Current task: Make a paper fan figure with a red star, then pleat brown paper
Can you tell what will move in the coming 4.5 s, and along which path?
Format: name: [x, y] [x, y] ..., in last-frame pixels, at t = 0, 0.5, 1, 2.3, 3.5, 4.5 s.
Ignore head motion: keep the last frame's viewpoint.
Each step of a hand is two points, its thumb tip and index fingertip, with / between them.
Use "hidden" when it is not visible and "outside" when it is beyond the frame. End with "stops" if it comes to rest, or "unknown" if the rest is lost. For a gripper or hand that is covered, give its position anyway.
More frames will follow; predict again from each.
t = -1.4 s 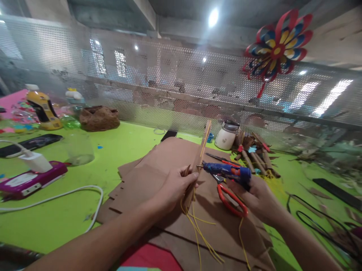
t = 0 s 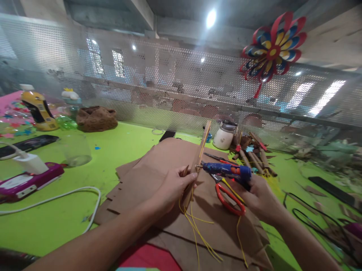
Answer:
blue hot glue gun: [230, 171] [229, 170] [230, 171] [228, 164] [235, 166] [235, 166]
long pleated brown paper figure with yellow string: [196, 166] [196, 166] [196, 166] [196, 167] [209, 172] [207, 172]
small pleated brown paper wing: [185, 171] [185, 171] [184, 171] [185, 171] [192, 176] [191, 175]
left hand: [200, 175]/[198, 178] [200, 176]/[197, 179] [200, 175]/[195, 180] [201, 176]/[198, 178] [210, 183]/[213, 186] [210, 182]/[212, 184]
right hand: [229, 182]/[224, 178] [229, 181]/[224, 178] [228, 181]/[224, 179] [232, 170]/[230, 164] [216, 180]/[210, 177] [220, 179]/[213, 173]

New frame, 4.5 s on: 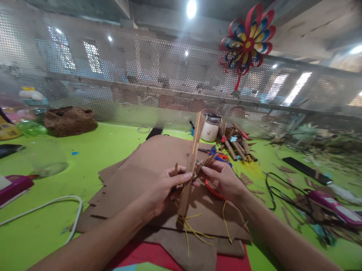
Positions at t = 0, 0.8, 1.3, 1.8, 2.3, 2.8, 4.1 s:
small pleated brown paper wing: [175, 170] [175, 170] [177, 171] [174, 169] [173, 168] [175, 168] [188, 172]
small pleated brown paper wing: [206, 163] [206, 163] [207, 161] [204, 161] [204, 161] [207, 163] [235, 170]
left hand: [194, 175]/[196, 177] [194, 176]/[197, 178] [194, 177]/[197, 178] [191, 174]/[190, 175] [188, 170]/[188, 171] [191, 173]/[189, 174] [193, 177]/[191, 178]
right hand: [204, 170]/[198, 166] [202, 172]/[200, 170] [202, 170]/[204, 172] [201, 171]/[199, 164] [200, 175]/[199, 169] [203, 168]/[200, 171] [209, 168]/[207, 169]

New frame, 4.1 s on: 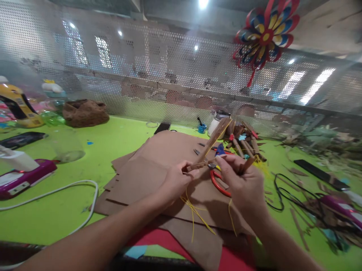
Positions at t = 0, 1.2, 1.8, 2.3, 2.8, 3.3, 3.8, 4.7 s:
long pleated brown paper figure with yellow string: [203, 157] [206, 168] [206, 168] [207, 168] [208, 169] [208, 169] [208, 168] [207, 165]
small pleated brown paper wing: [245, 166] [246, 152] [245, 154] [243, 156] [241, 157] stops
left hand: [201, 170]/[199, 171] [203, 168]/[207, 179] [206, 172]/[205, 182] [206, 173]/[203, 182] [206, 174]/[202, 185] [205, 175]/[202, 185] [205, 174]/[202, 180] [204, 173]/[201, 178]
right hand: [218, 162]/[216, 163] [225, 153]/[226, 157] [224, 155]/[223, 158] [223, 157]/[221, 160] [221, 157]/[221, 162] stops

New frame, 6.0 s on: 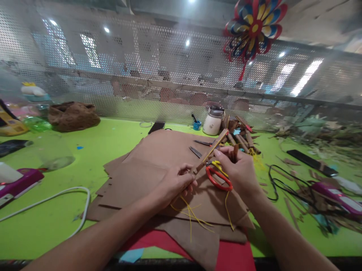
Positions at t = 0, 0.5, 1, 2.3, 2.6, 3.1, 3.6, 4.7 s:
long pleated brown paper figure with yellow string: [201, 163] [199, 156] [196, 151] [185, 154] [185, 156] [182, 155] [183, 155] [178, 151]
small pleated brown paper wing: hidden [195, 152] [190, 143] [180, 140] [182, 140] [177, 141] [178, 141] [172, 136]
small pleated brown paper wing: [235, 153] [231, 153] [222, 154] [209, 163] [205, 165] [202, 160] stops
left hand: [198, 177]/[198, 173] [198, 172]/[197, 171] [195, 166]/[197, 167] [194, 166]/[193, 168] [197, 170]/[197, 171] [194, 171]/[191, 169] [192, 167]/[195, 169] [190, 164]/[186, 163]
right hand: [215, 153]/[215, 157] [215, 152]/[214, 155] [212, 152]/[207, 158] [207, 155]/[196, 165] [204, 157]/[193, 166] [192, 166]/[196, 168] [196, 168]/[192, 165] [212, 161]/[208, 146]

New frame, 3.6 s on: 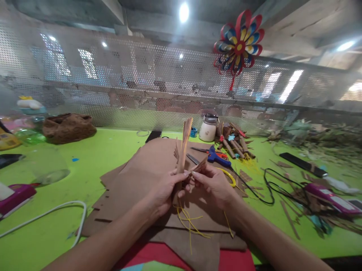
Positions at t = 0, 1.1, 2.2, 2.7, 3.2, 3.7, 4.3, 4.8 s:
blue hot glue gun: [215, 157] [215, 157] [214, 156] [225, 144] [218, 156] [214, 158] stops
long pleated brown paper figure with yellow string: [182, 163] [177, 159] [178, 158] [176, 155] [178, 156] stops
small pleated brown paper wing: [176, 150] [170, 145] [172, 146] [169, 144] [172, 146] [174, 146] stops
small pleated brown paper wing: [200, 166] [200, 167] [201, 170] [195, 171] [201, 175] [204, 177] [205, 179] [206, 180]
left hand: [190, 175]/[193, 176] [189, 171]/[185, 170] [189, 173]/[185, 173] [186, 173]/[184, 172] [189, 176]/[188, 173] [190, 177]/[189, 175] stops
right hand: [195, 175]/[191, 173] [210, 167]/[205, 153] [219, 162]/[217, 157] [223, 152]/[223, 150] [220, 166]/[212, 167] [216, 168]/[208, 165] [216, 167]/[208, 164] [217, 168]/[213, 170]

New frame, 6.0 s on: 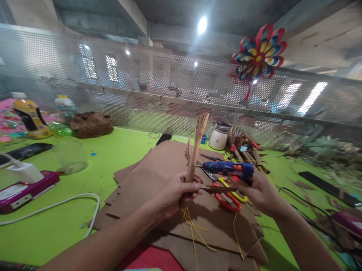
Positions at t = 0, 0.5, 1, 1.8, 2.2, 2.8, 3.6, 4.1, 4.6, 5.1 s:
blue hot glue gun: [229, 168] [231, 164] [235, 160] [221, 161] stops
long pleated brown paper figure with yellow string: [192, 163] [192, 163] [193, 162] [184, 160] [186, 162] [198, 167] [204, 174] stops
small pleated brown paper wing: [188, 151] [188, 151] [189, 150] [177, 149] [179, 152] [195, 155] [202, 159] stops
small pleated brown paper wing: [218, 190] [218, 189] [219, 188] [211, 171] [212, 168] [217, 165] stops
left hand: [203, 186]/[201, 184] [203, 186]/[201, 183] [204, 186]/[202, 184] [198, 178]/[195, 174] [197, 178]/[196, 176] [207, 188]/[206, 185] [210, 191]/[211, 188] [210, 188]/[211, 188] [209, 188]/[210, 190] [210, 187]/[208, 192]
right hand: [230, 179]/[220, 171] [230, 174]/[227, 176] [232, 164]/[232, 161] [209, 180]/[204, 175] [211, 179]/[207, 173] [219, 170]/[215, 169] [221, 171]/[218, 171] stops

